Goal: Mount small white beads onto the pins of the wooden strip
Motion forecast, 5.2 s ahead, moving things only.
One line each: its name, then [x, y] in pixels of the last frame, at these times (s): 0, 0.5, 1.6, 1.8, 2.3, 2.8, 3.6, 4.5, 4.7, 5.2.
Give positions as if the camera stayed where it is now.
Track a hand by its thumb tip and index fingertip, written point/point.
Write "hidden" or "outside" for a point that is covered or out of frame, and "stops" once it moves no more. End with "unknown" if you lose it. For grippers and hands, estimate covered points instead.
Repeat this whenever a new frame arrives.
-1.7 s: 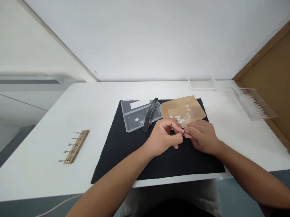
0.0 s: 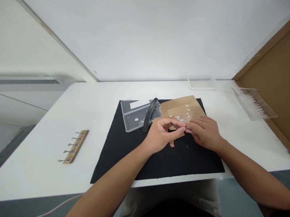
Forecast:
left hand: [187, 130]/[186, 128] [184, 132]/[182, 130] [183, 128]/[184, 125] [183, 129]/[184, 127] [183, 127]/[184, 125] [182, 126]/[185, 124] [182, 126]/[184, 127] [179, 127]/[181, 128] [180, 128]/[182, 128] [183, 129]/[182, 127]
right hand: [187, 128]/[185, 128] [185, 131]/[182, 131] [183, 128]/[185, 130] [182, 132]/[184, 132] [185, 128]/[185, 133] [187, 126]/[185, 126] stops

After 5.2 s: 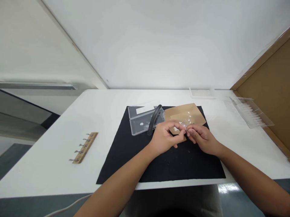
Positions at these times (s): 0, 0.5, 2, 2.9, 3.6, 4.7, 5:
right hand: [188, 130]/[188, 138] [189, 129]/[189, 137] [188, 131]/[188, 137] [190, 129]/[190, 138] [190, 131]/[193, 144] [187, 133]/[189, 140] [185, 135]/[187, 141]

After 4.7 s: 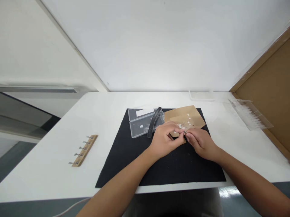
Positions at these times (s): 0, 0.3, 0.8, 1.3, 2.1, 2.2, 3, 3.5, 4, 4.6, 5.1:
left hand: [184, 133]/[184, 134] [182, 135]/[181, 138] [181, 135]/[180, 139] [184, 135]/[183, 136] [185, 142]/[187, 139] [186, 142]/[186, 139] [189, 137]/[185, 136] [188, 138]/[183, 137] [187, 138]/[181, 137] [186, 140]/[181, 138] [186, 142]/[182, 139]
right hand: [186, 135]/[188, 142] [184, 138]/[187, 143] [185, 137]/[188, 144] [186, 137]/[190, 143] [188, 137]/[186, 139] [188, 137]/[186, 138] [188, 134]/[189, 136] [187, 135]/[188, 136] stops

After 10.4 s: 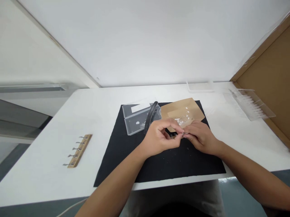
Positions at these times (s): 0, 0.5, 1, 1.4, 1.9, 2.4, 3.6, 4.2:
left hand: [182, 137]/[183, 134] [182, 137]/[184, 134] [182, 137]/[184, 135] [183, 135]/[185, 134] [182, 136]/[184, 136] [183, 136]/[184, 137] [178, 132]/[181, 135] [179, 131]/[182, 136]
right hand: [184, 135]/[182, 136] [184, 137]/[182, 137] [184, 136]/[182, 137] [185, 134]/[183, 136] [185, 134]/[182, 133] [184, 134]/[182, 133] [183, 136]/[184, 141] [181, 137]/[184, 144]

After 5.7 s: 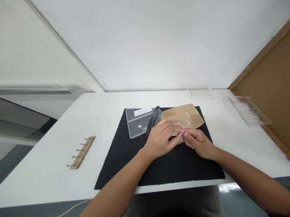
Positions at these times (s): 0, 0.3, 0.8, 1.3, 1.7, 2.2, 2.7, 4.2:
small metal pin with white bead: [184, 130] [183, 128] [191, 124] [189, 124] [186, 130] [185, 136] [187, 139] [181, 144]
left hand: [182, 133]/[184, 133] [181, 130]/[183, 130] [174, 123]/[175, 124] [176, 125]/[178, 122] [186, 136]/[187, 128] [187, 141]/[189, 134] [185, 140]/[190, 135] [181, 146]/[180, 145]
right hand: [184, 134]/[185, 144] [185, 131]/[182, 140] [192, 125]/[186, 126] [190, 127]/[186, 125] [187, 132]/[183, 135] [187, 138]/[186, 143] [186, 142]/[184, 144] [184, 147]/[184, 144]

